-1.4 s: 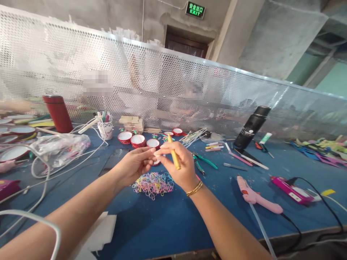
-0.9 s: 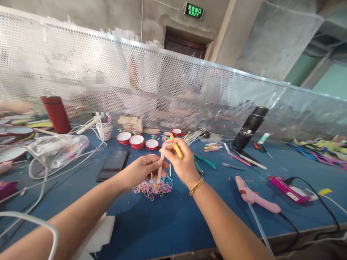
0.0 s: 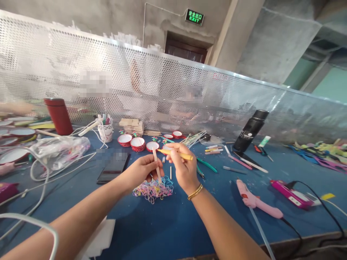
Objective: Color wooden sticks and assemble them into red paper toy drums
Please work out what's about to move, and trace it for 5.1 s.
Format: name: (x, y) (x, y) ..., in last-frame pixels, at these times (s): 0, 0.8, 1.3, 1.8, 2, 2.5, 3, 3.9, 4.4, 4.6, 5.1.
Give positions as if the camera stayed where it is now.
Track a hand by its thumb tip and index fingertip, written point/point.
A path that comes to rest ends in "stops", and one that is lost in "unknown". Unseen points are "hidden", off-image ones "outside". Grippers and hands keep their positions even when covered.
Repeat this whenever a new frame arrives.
right hand: (172, 150)/(167, 148) (170, 153)/(170, 156) stops

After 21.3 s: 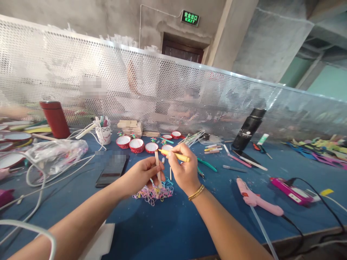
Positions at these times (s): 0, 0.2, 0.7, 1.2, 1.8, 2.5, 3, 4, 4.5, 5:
yellow marker: (175, 155) (176, 155) (175, 155) (174, 156) (176, 157) (173, 160) (173, 160) stops
left hand: (167, 166)/(163, 171) (166, 165)/(162, 171) (166, 164)/(162, 171) (161, 159)/(160, 166) (164, 163)/(163, 169) (160, 161)/(160, 171) (162, 163)/(160, 173) stops
right hand: (171, 153)/(170, 156) (170, 151)/(164, 149) (169, 153)/(168, 155) (167, 156)/(166, 153) (171, 154)/(169, 153) (167, 157)/(168, 159) (166, 159)/(168, 159) stops

